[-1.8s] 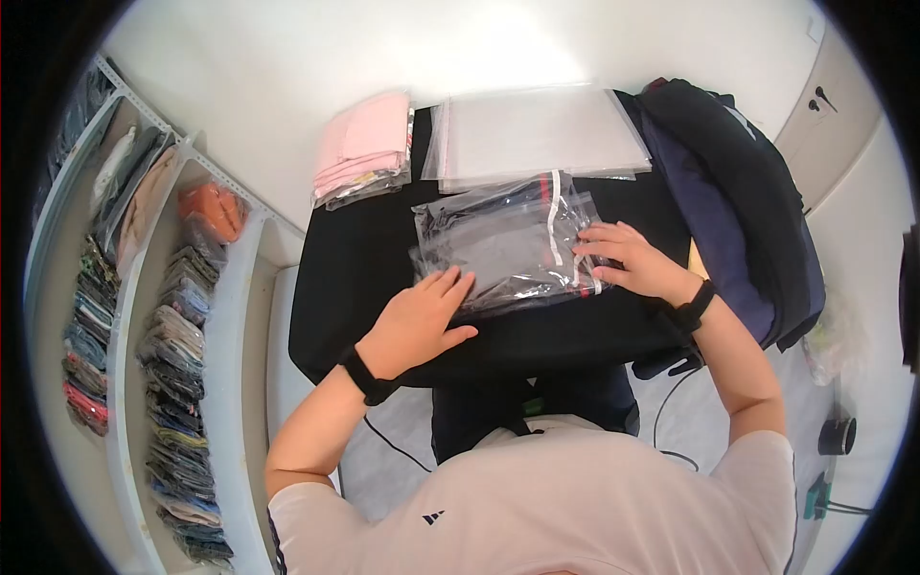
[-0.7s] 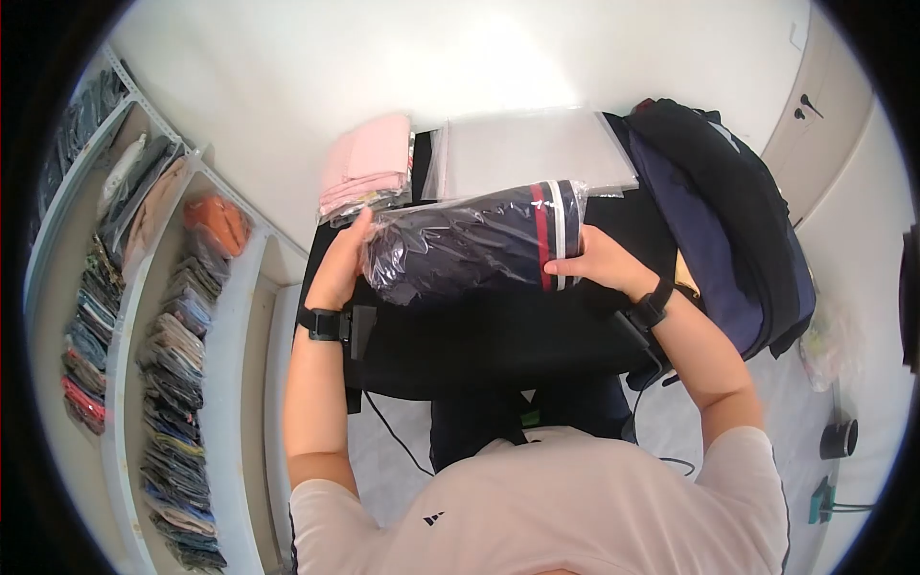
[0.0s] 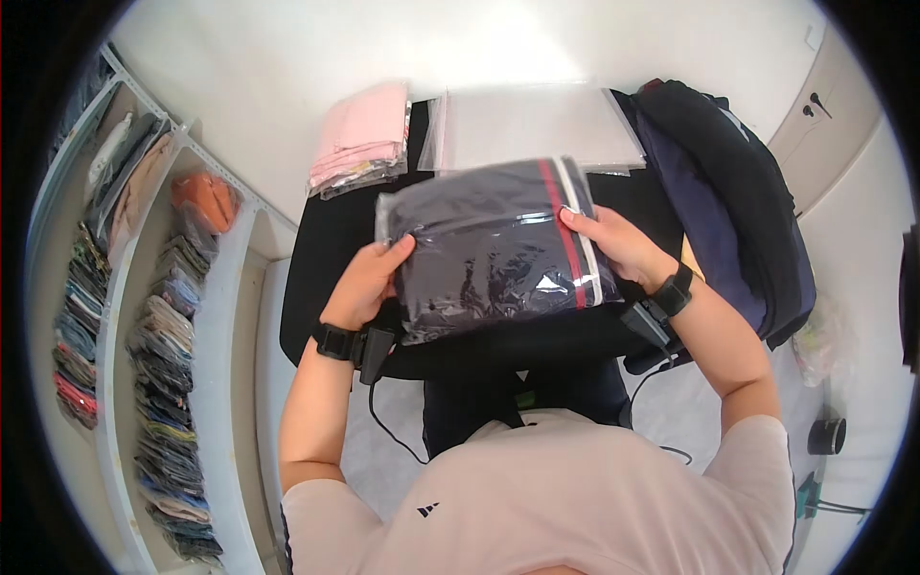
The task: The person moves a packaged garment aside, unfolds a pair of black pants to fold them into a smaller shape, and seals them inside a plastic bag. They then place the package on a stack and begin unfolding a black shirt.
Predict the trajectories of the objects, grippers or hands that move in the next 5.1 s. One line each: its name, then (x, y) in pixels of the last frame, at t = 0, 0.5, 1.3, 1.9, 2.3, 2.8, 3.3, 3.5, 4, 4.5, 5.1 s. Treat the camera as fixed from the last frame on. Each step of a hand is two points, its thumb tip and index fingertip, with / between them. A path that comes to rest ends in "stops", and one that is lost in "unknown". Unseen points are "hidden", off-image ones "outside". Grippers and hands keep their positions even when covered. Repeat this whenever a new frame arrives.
bagged navy garment with red and white stripes: (492, 247) (499, 272) (501, 273) (485, 270) (351, 102) (353, 117) (359, 111) (364, 105) (356, 111) stops
left hand: (407, 239)/(419, 255) (424, 261)/(430, 272) (419, 243)/(442, 253) (421, 256)/(440, 254) (288, 118)/(306, 112) (333, 126)/(344, 126) (314, 122)/(327, 125) (358, 106)/(327, 92) (384, 115)/(365, 99) (529, 241)/(507, 257) (520, 233)/(506, 256)
right hand: (564, 216)/(555, 229) (568, 246)/(565, 258) (578, 241)/(564, 258) (604, 256)/(596, 248) (607, 286)/(610, 272) (603, 292)/(608, 281) (602, 292)/(608, 280) (606, 290)/(608, 279) (608, 286)/(615, 276) (622, 284)/(622, 278) (697, 149)/(700, 144)

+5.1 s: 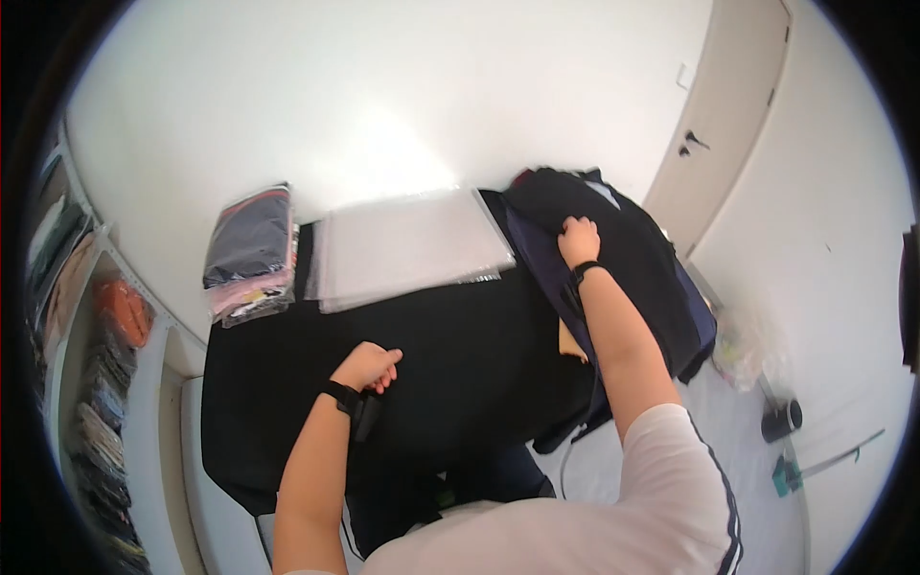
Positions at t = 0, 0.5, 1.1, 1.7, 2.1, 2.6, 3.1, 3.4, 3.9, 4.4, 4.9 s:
black pants: (625, 252) (599, 228) (575, 354) (545, 388) (517, 403) (453, 407) (413, 399) (386, 400) (607, 377) (683, 408) (709, 389)
left hand: (399, 353)/(390, 377) (400, 352)/(390, 377) (416, 368)/(436, 417) (496, 469)/(469, 450) (460, 421)/(459, 396) (331, 425)/(315, 402) (332, 445)/(303, 442) (315, 481)/(294, 477) (549, 331)/(539, 304) (718, 328)/(711, 324) (745, 349)/(710, 331)
right hand: (564, 234)/(567, 227) (597, 185)/(597, 190) (641, 316)/(632, 330) (516, 497)/(523, 497) (560, 460)/(560, 462) (597, 385)/(603, 364) (420, 345)/(426, 309) (397, 336)/(395, 329) (800, 359)/(785, 343) (821, 411)/(805, 399) (793, 415)/(779, 416)

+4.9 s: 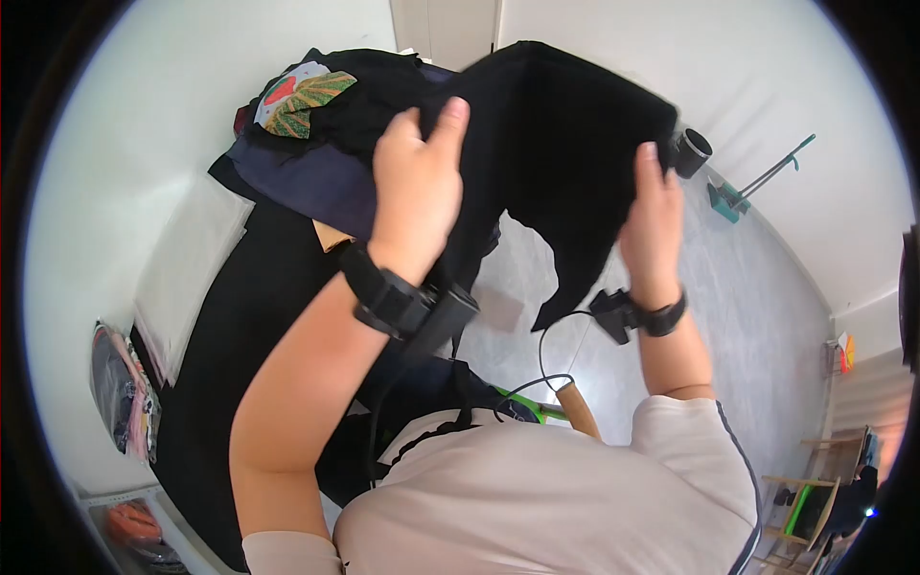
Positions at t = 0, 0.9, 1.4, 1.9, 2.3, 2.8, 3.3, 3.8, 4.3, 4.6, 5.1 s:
black pants: (539, 165) (474, 156) (463, 200) (437, 280) (449, 287) (442, 228) (417, 244) (413, 222) (285, 207) (203, 258) (177, 373)
left hand: (460, 101)/(421, 114) (455, 152)/(441, 154) (403, 147)/(399, 141) (405, 255)/(456, 191) (392, 238)/(400, 218) (400, 144)/(410, 125) (383, 145)/(382, 125) (353, 83)/(358, 68) unknown
right hand: (649, 142)/(628, 152) (434, 247)/(450, 158) (533, 188)/(520, 174) (429, 265)/(448, 256) (493, 266)/(477, 223) (507, 306)/(507, 290) (504, 272)/(510, 273) (516, 260)/(548, 220) (463, 263)/(463, 251) (477, 269)/(471, 260) (440, 105)/(427, 90)

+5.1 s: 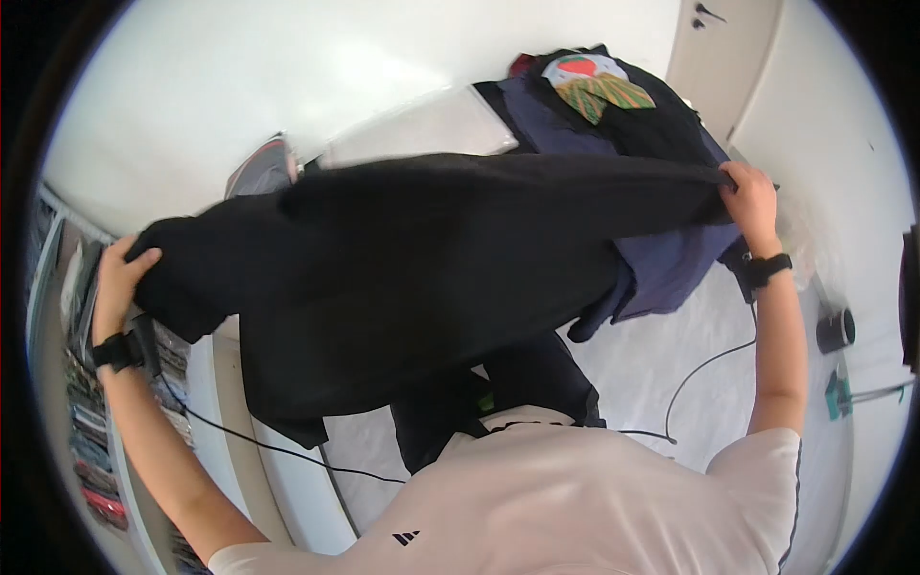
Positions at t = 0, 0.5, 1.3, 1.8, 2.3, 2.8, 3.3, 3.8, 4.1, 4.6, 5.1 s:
black pants: (431, 230) (395, 298) (389, 301) (492, 261) (488, 263) (497, 253) (496, 255) (472, 281) (465, 291) (386, 308) (325, 327)
left hand: (154, 254)/(152, 246) (239, 392)/(236, 369) (249, 400)/(254, 376) (313, 364)/(297, 335) (302, 324)/(295, 300) (336, 271)/(330, 271) (341, 279)/(337, 272) (330, 282)/(331, 263) (312, 360)/(314, 332) (376, 354)/(353, 322) (376, 360)/(356, 327)
right hand: (730, 185)/(728, 167) (684, 179)/(663, 158) (699, 212)/(678, 179) (680, 151)/(689, 152) (671, 149)/(672, 140) (668, 147)/(668, 148) (674, 157)/(687, 174) (682, 156)/(692, 158) (687, 167)/(694, 150) (338, 284)/(334, 271) (288, 303)/(285, 295)

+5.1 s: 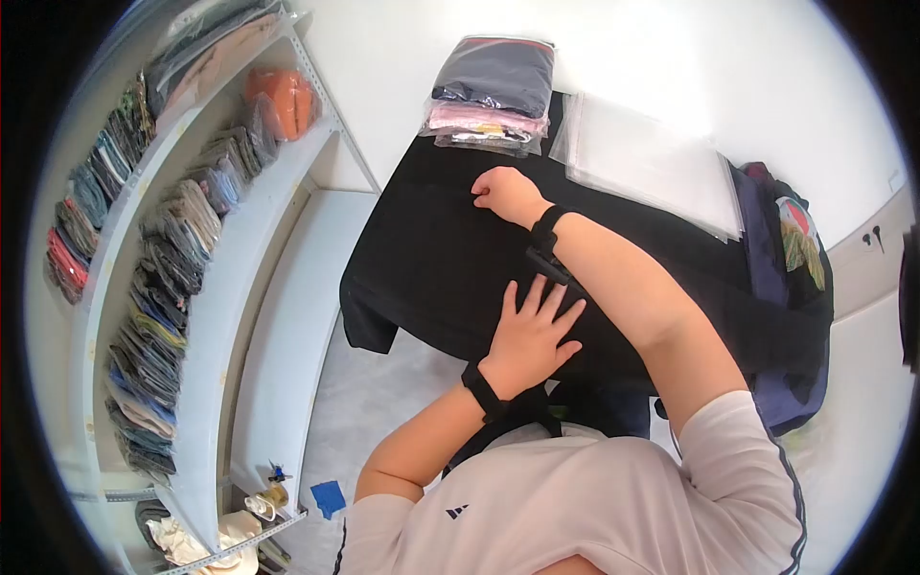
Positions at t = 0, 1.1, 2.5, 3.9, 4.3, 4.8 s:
black pants: (532, 270) (602, 311) (599, 283) (669, 308) (674, 318) (681, 315)
left hand: (575, 344)/(579, 300) (540, 360)/(580, 340) (544, 284)/(526, 296) (594, 323)/(601, 285) stops
right hand: (479, 207)/(479, 195) (629, 373)/(630, 341) (594, 305)/(611, 308) (791, 369)/(794, 372) (820, 361)/(806, 363) (813, 349)/(809, 343)

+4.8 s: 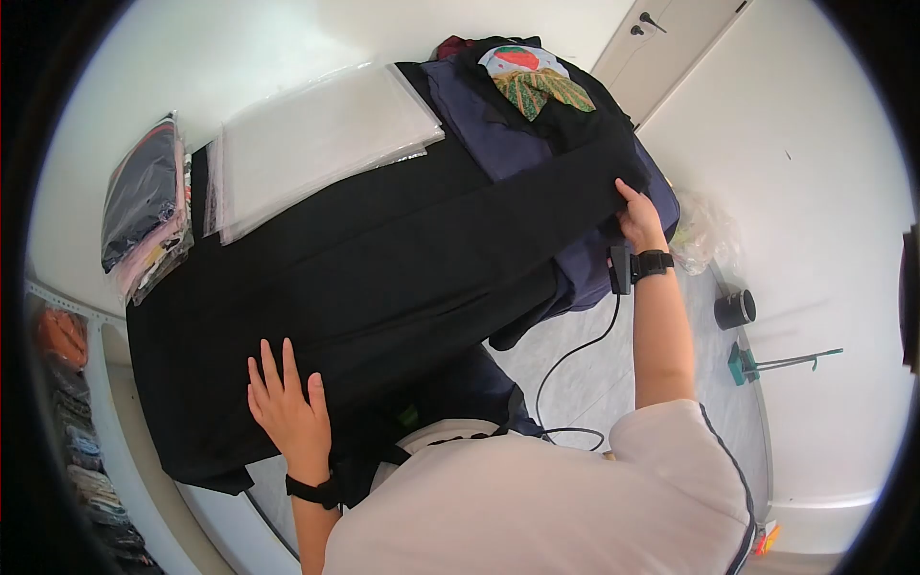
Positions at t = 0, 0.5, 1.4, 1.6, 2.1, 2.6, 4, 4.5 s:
black pants: (395, 287) (384, 295) (352, 307) (352, 310) (348, 306) (331, 315) (264, 350) (280, 336)
left hand: (308, 375)/(285, 343) (307, 376)/(285, 344) (307, 376)/(285, 344) (307, 376)/(285, 344) (310, 376)/(283, 345) (309, 378)/(284, 347) (289, 388)/(260, 358) (287, 387)/(273, 358)
right hand: (620, 176)/(612, 172) (546, 183)/(543, 180) (477, 247)/(475, 203) (486, 256)/(483, 212) (530, 230)/(523, 233) (469, 269)/(466, 255) (352, 361)/(307, 337) (359, 281)/(336, 249)

